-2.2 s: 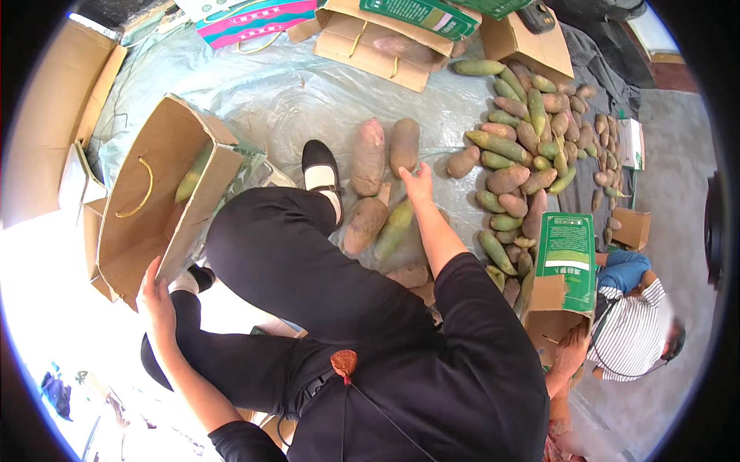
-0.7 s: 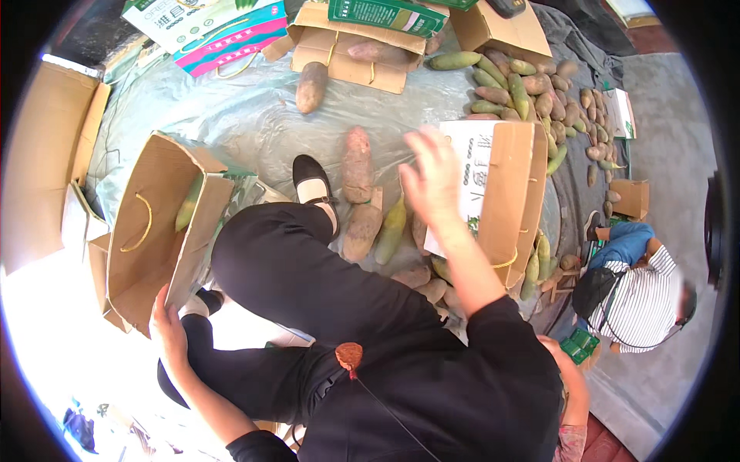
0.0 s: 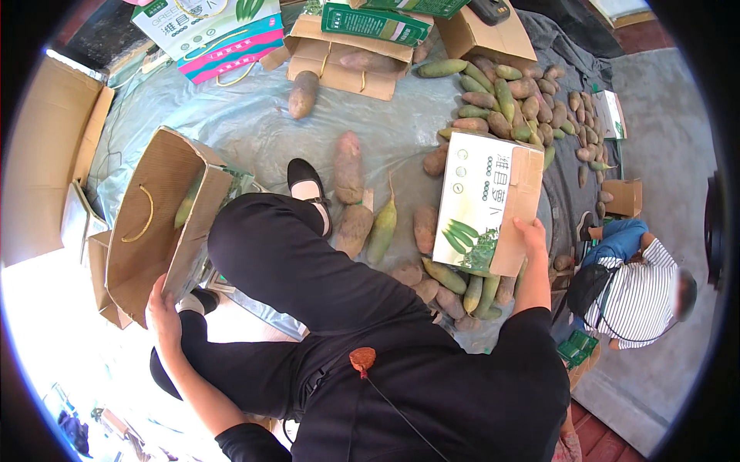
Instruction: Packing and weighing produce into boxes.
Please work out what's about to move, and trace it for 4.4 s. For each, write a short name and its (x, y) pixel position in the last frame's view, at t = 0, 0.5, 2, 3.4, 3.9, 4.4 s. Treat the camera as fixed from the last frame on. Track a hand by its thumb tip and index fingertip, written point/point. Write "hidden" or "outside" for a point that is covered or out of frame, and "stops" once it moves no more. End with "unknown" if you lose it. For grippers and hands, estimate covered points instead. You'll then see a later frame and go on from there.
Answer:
white and green printed box: (488, 204) (475, 163) (435, 132) (406, 119) stops
short reddish-brown radish: (425, 229) (425, 229) (425, 229) (407, 227) (401, 230) (265, 113)
left hand: (166, 297)/(162, 275) (170, 298)/(165, 277) (167, 299)/(164, 278) (167, 294)/(164, 272) (172, 296)/(171, 284) (179, 300)/(182, 288)
right hand: (517, 218)/(525, 215) (516, 170)/(514, 161) (490, 128)/(487, 125) (404, 216)/(427, 203) (402, 234)/(419, 207) (287, 129)/(289, 39)

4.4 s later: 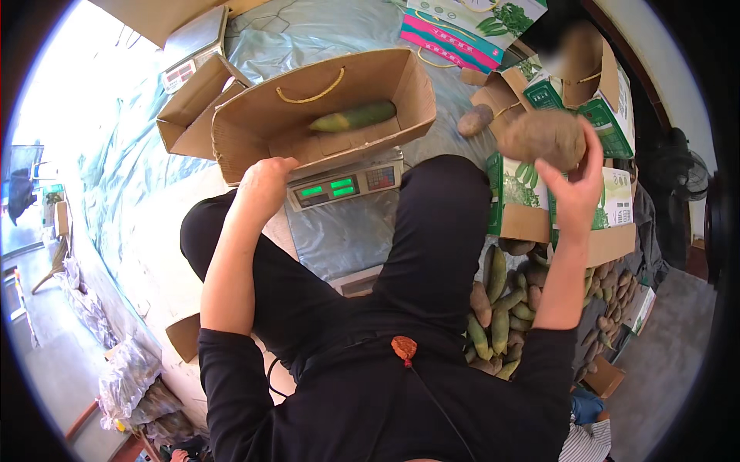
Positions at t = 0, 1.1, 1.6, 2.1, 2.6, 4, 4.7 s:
open cardboard box with yellow rope handle: (324, 115) (324, 115) (324, 115) (324, 115) (324, 115) (324, 115) (324, 130)
short reddish-brown radish: (541, 140) (308, 138) (308, 138) (308, 138) (308, 138) (308, 138) (300, 157)
thick brown radish: (481, 301) (481, 301) (481, 301) (475, 296) (470, 291) (350, 120) hidden
left hand: (281, 176)/(293, 170) (274, 177)/(290, 165) (276, 172)/(285, 159) (267, 171)/(277, 158) (279, 175)/(286, 167) (280, 186)/(294, 173) (298, 192)/(300, 182)
right hand: (542, 160)/(578, 119) (342, 108)/(331, 84) (524, 184)/(522, 164) (467, 274)/(472, 265) (470, 296)/(476, 283) (373, 135)/(341, 104) (315, 154)/(310, 153)

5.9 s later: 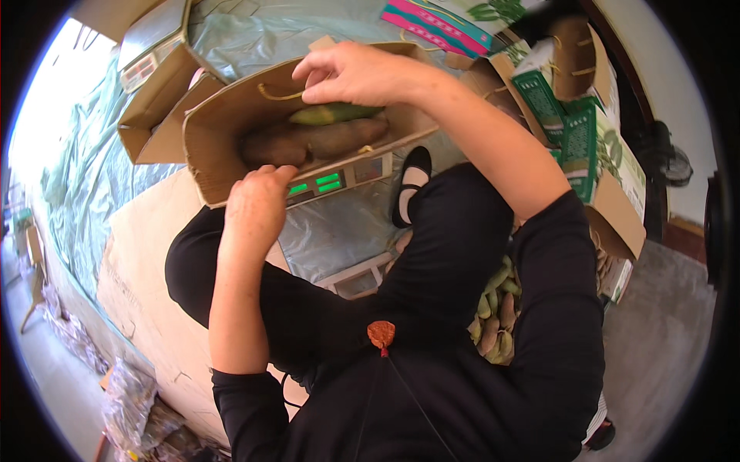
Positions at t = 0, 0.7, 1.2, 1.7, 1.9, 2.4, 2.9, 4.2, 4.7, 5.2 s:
long tapered brown radish: hidden (460, 314) (460, 314) (465, 319) (475, 281) (484, 130) (274, 129) (271, 123) stops
yellow-green radish with pointed root: hidden (480, 300) (480, 300) (480, 300) (480, 300) (480, 300) (480, 300) (470, 293) (480, 293) (542, 163)
left hand: (282, 188)/(289, 173) (268, 184)/(274, 161) (264, 185)/(268, 162) (279, 186)/(283, 172) (276, 189)/(282, 177) (279, 188)/(285, 174) (280, 188)/(286, 174) (259, 185)/(263, 164) (275, 187)/(278, 170) (280, 187)/(282, 172)
right hand: (307, 99)/(301, 80) (473, 240)/(474, 234) (461, 316)/(451, 301) (464, 327)/(464, 307) (480, 300)/(488, 285) (504, 174)/(506, 128) (305, 131)/(312, 91) (467, 293)/(466, 288) (483, 291)/(480, 284) (562, 194)/(577, 169)

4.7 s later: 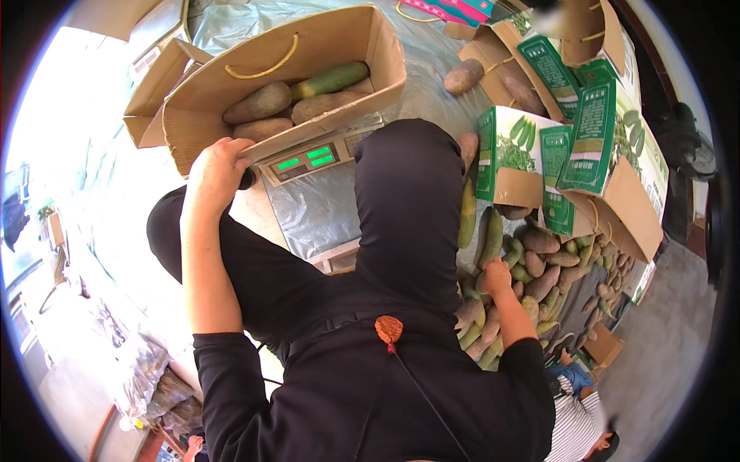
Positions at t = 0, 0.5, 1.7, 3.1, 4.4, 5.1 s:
yellow-green radish with pointed root: (484, 281) (528, 122) (318, 92) stops
smooth brown radish: (468, 314) (468, 314) (468, 314) (474, 264) (267, 123) (267, 123)
right hand: (488, 279)/(486, 270) (561, 165)/(579, 134) (465, 230)/(469, 219) (464, 270)/(486, 257) (339, 81)/(336, 52) (468, 248)/(471, 241)

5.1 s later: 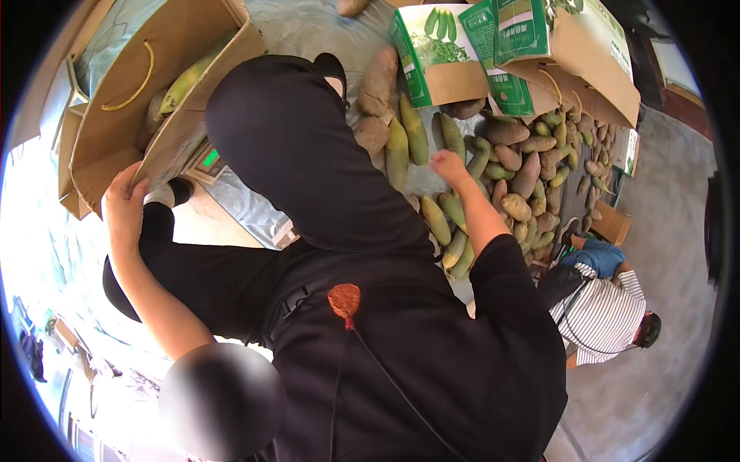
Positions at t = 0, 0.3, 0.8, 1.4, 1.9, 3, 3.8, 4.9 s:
open cardboard box with yellow rope handle: (162, 98) (162, 98) (162, 98) (162, 98) (162, 98) (162, 98) (162, 98) (91, 157)
long green radish: (453, 211) (436, 223) (450, 210) (439, 170) outside (221, 84) stops
left hand: (141, 186)/(141, 168) (140, 187)/(139, 169) (149, 184)/(146, 169) (151, 181)/(150, 166) (153, 181)/(151, 164) (155, 182)/(145, 163) (112, 187)/(96, 169) (84, 244)/(91, 243)
right hand: (425, 163)/(427, 155) (429, 202)/(423, 188) (427, 208)/(428, 202) (452, 173)/(455, 153) outside (391, 129)/(389, 122) outside (116, 29)/(146, 2)

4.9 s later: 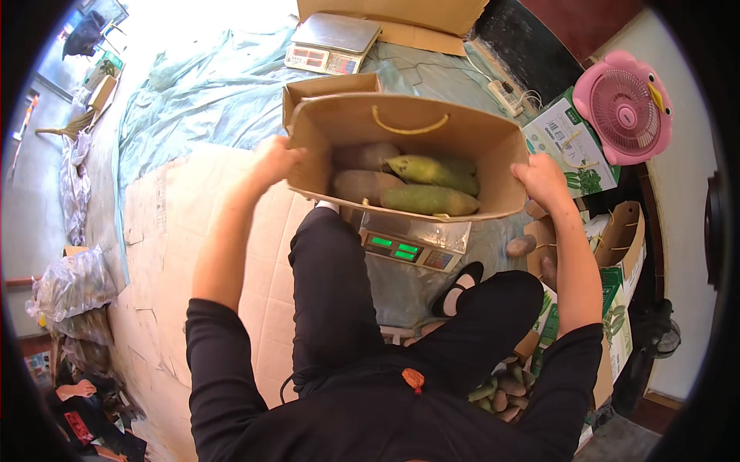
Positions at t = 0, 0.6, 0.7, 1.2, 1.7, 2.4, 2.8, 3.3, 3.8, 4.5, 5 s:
open cardboard box with yellow rope handle: (407, 159) (217, 264) (220, 286) (236, 320) (257, 329) (257, 329) hidden hidden hidden hidden hidden
white and green box with brown flaps: (613, 323) (613, 323) (613, 323) (613, 323) (613, 323) (605, 350) (604, 350) (648, 307) (542, 189) (491, 219) (474, 214)
left hand: (302, 152)/(297, 157) (163, 300)/(161, 301) (174, 318)/(171, 319) (191, 330)/(187, 329) (195, 276)/(186, 274) (447, 244)/(442, 239) (421, 238)/(416, 235) (423, 238)/(418, 234) (444, 236)/(443, 232) (425, 222)/(435, 203) (407, 217)/(421, 198)
right hand: (515, 169)/(524, 176) (285, 231)/(284, 222) (278, 258)/(278, 251) (257, 273)/(265, 266) (502, 209)/(498, 204) (587, 370)/(580, 371) (599, 359)/(597, 359) (620, 337)/(624, 330) (524, 238)/(526, 229) (491, 233)/(492, 220) (542, 305)/(542, 296)

